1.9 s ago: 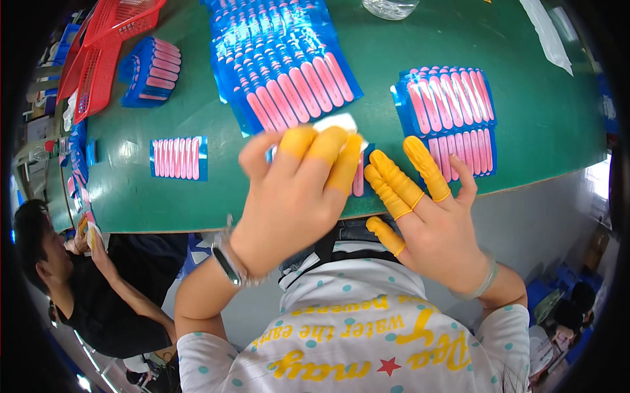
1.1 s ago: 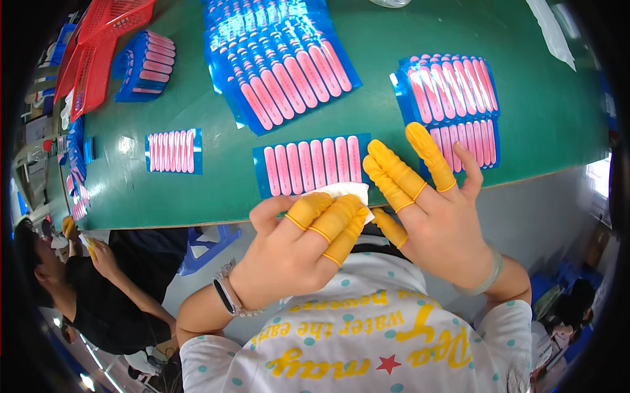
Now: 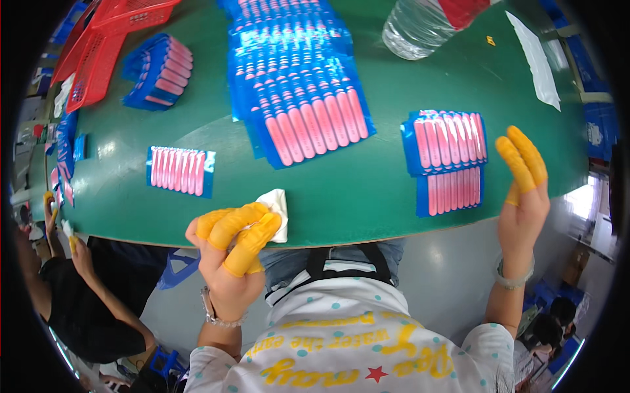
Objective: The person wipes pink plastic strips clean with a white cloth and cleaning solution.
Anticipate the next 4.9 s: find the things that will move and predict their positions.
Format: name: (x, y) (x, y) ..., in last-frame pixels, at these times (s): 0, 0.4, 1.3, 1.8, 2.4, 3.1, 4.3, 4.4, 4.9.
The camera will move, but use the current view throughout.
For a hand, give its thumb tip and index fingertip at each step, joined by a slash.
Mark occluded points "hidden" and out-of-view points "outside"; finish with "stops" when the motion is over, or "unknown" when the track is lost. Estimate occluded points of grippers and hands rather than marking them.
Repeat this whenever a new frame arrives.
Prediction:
white cloth: (273, 214) (265, 196) (311, 228) (331, 222) (342, 196) (249, 234) (288, 220) (290, 220) (276, 222)
blue sheet of pink strips: (316, 127) (322, 176) (321, 202) (320, 200) (320, 197) (327, 208) (438, 139) stops
left hand: (256, 241)/(271, 220) (253, 226)/(267, 203) (310, 266)/(321, 248) (327, 262)/(343, 238) (332, 248)/(353, 227) (245, 259)/(248, 246) (279, 245)/(282, 230) (280, 245)/(284, 231) (266, 244)/(270, 231)
right hand: (503, 175)/(492, 145) (344, 254)/(347, 183) (351, 264)/(353, 209) (361, 253)/(368, 201) (373, 246)/(380, 205) (390, 249)/(376, 225) (499, 166)/(499, 142) (490, 170)/(494, 130) (396, 196)/(395, 102)

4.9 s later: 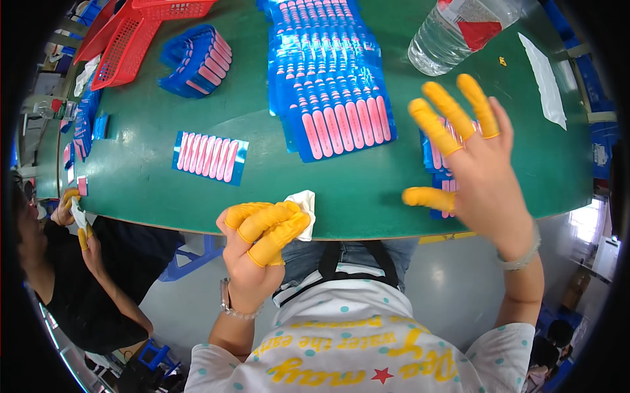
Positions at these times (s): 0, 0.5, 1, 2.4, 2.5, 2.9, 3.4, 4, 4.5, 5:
white cloth: (301, 212) (325, 171) (321, 215) (356, 217) (355, 193) (362, 213) (296, 241) (356, 226) (357, 221) (317, 196)
blue sheet of pink strips: (346, 128) (345, 198) (342, 199) (342, 195) (340, 191) (340, 205) (347, 218) (457, 136) stops
left hand: (288, 233)/(295, 220) (317, 222)/(336, 203) (318, 252)/(334, 234) (345, 261)/(365, 237) (349, 243)/(368, 219) (358, 254)/(371, 228) (290, 272)/(305, 264) (329, 244)/(337, 227) (337, 249)/(335, 220) (304, 226)/(302, 197)
right hand: (413, 196)/(419, 110) (357, 275)/(363, 213) (360, 266)/(362, 214) (385, 254)/(397, 201) (383, 254)/(396, 203) (383, 250)/(395, 204) (396, 253)/(381, 227) (507, 182)/(500, 151) (361, 246)/(359, 200) (345, 211)/(360, 131)

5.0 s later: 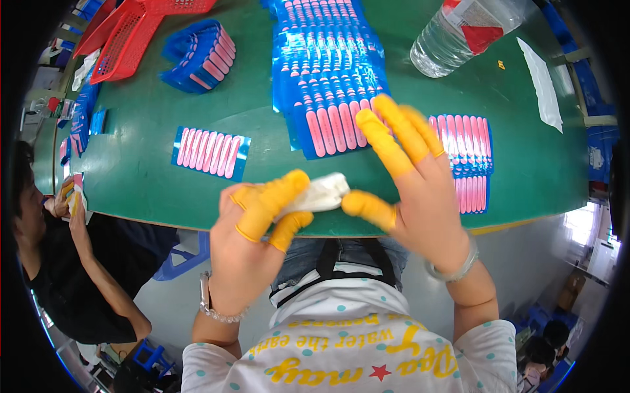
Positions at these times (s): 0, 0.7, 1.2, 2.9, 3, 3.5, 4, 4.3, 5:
white cloth: (320, 194) (340, 195) (345, 231) (367, 239) (347, 249) (277, 206) (284, 200) (271, 188) (337, 184)
blue sheet of pink strips: (346, 127) (348, 203) (340, 204) (335, 201) (337, 203) (429, 170) (457, 139) stops
blue sheet of pink strips: hidden (348, 128) (348, 128) (348, 128) (348, 128) (348, 128) (348, 128) (356, 186) (350, 202)
left hand: (306, 224)/(306, 193) (315, 234)/(333, 206) (320, 251)/(344, 230) (346, 266)/(367, 247) (326, 267)/(345, 253) (264, 220)/(272, 201) (264, 221)/(284, 195) (252, 212)/(275, 183) (322, 227)/(341, 205)
right hand: (348, 209)/(365, 129) (356, 269)/(361, 209) (376, 253)/(382, 204) (392, 244)/(395, 204) (394, 244)/(395, 203) (465, 206)/(460, 188) (431, 199)/(437, 158) (365, 252)/(389, 187) (362, 257)/(368, 206)

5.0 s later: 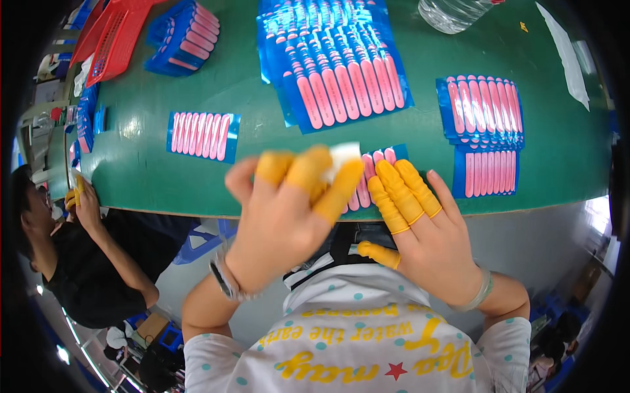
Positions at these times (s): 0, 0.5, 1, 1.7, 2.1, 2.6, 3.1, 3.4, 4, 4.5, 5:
white cloth: (343, 159) (360, 159) (375, 184) (390, 126) (397, 222) (286, 189) (296, 180) (292, 167) (356, 132) (375, 151) (381, 189)
blue sheet of pink strips: (356, 181) (354, 177) (348, 175) (353, 176) (348, 179) (409, 182) (482, 103) stops
blue sheet of pink strips: (350, 92) (350, 92) (350, 92) (350, 92) (350, 92) (350, 92) (350, 92) (363, 141) (368, 168) (366, 166) (363, 165)
left hand: (327, 209)/(347, 184) (339, 214)/(364, 183) (355, 221)/(380, 189) (362, 184)/(388, 150) (377, 256)/(397, 232) (264, 214)/(286, 186) (275, 204)/(299, 178) (277, 196)/(304, 164) (336, 186)/(363, 157) (349, 205)/(376, 174) (353, 224)/(380, 198)
right hand: (373, 243)/(380, 185) (381, 242)/(393, 180) (394, 237)/(407, 177) (403, 232)/(415, 181) (408, 233)/(414, 179) (457, 230)/(446, 204) (476, 174)/(477, 124) (376, 224)/(392, 150) (377, 244)/(387, 185) (391, 233)/(398, 178) (403, 231)/(410, 173)

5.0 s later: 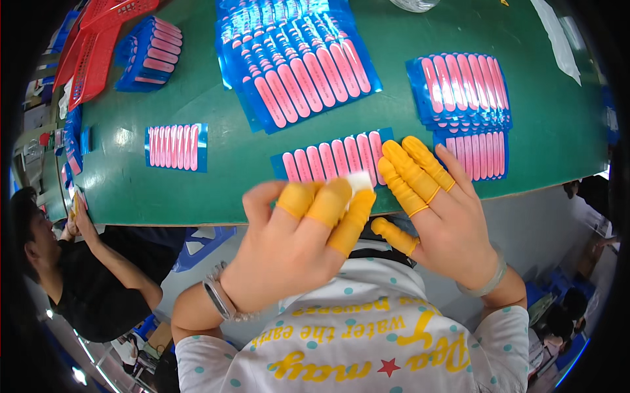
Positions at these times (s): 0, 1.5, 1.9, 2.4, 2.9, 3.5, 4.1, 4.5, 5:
white cloth: (357, 184) (362, 124) (381, 200) (274, 220) (314, 189) (350, 188) (303, 158) (336, 162) (286, 136)
clear plastic bottle with red label: (415, 4) (415, 4) (415, 4) (415, 4) (415, 4) (415, 4) (415, 4) (415, 4) outside
blue sheet of pink strips: (333, 162) (338, 163) (344, 188) (343, 210) (465, 81) (461, 86) stops
left hand: (331, 222)/(357, 193) (357, 182)/(377, 148) (363, 247)/(387, 219) (266, 236)/(275, 223) (290, 204)/(313, 189) (329, 214)/(309, 166) (316, 191)/(281, 132) (329, 196)/(312, 145) (281, 167)/(274, 143)
right hand: (386, 225)/(387, 164) (396, 223)/(402, 171) (404, 222)/(403, 170) (404, 240)/(378, 220) (508, 129)/(501, 95) (357, 221)/(348, 146) (334, 215)/(323, 126) (353, 167)/(335, 130) unknown

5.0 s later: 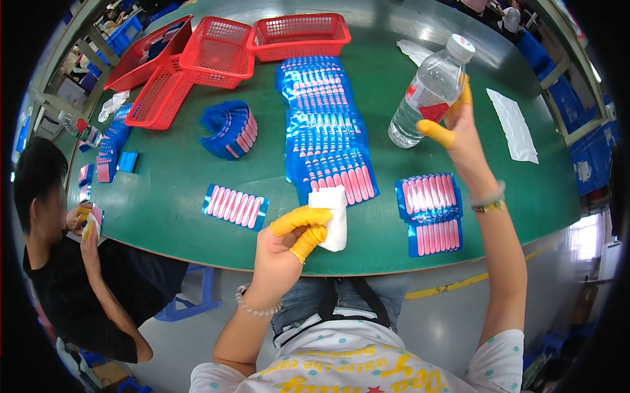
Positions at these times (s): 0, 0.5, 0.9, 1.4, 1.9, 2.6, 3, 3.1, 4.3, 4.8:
white cloth: (330, 217) (322, 183) (330, 193) (328, 197) (309, 178) (296, 163) (259, 205) (266, 205) (322, 272) (336, 273)
clear plastic bottle with red label: (430, 94) (398, 142) (403, 139) (404, 140) (406, 155) (438, 99) (436, 101) (436, 101) (436, 101) hidden
blue sheet of pink strips: (344, 187) (344, 187) (344, 187) (344, 187) (344, 187) (344, 187) (344, 187) (344, 187) (339, 245) (338, 244)
left hand: (323, 235)/(322, 220) (322, 204)/(305, 170) (335, 216)/(320, 181) (330, 217)/(315, 182) (313, 199)/(292, 158) (287, 195)/(267, 153) (256, 228)/(254, 214) (258, 231)/(257, 217) (318, 304)/(332, 290) (330, 308)/(347, 289)
right hand: (420, 119)/(453, 80) (409, 159)/(401, 107) (429, 143)/(413, 100) (435, 139)/(413, 99) (437, 147)/(416, 111) (417, 114)/(433, 77) (456, 139)/(480, 103) (434, 179)/(454, 133) (364, 296)/(365, 253) (370, 287)/(375, 247)

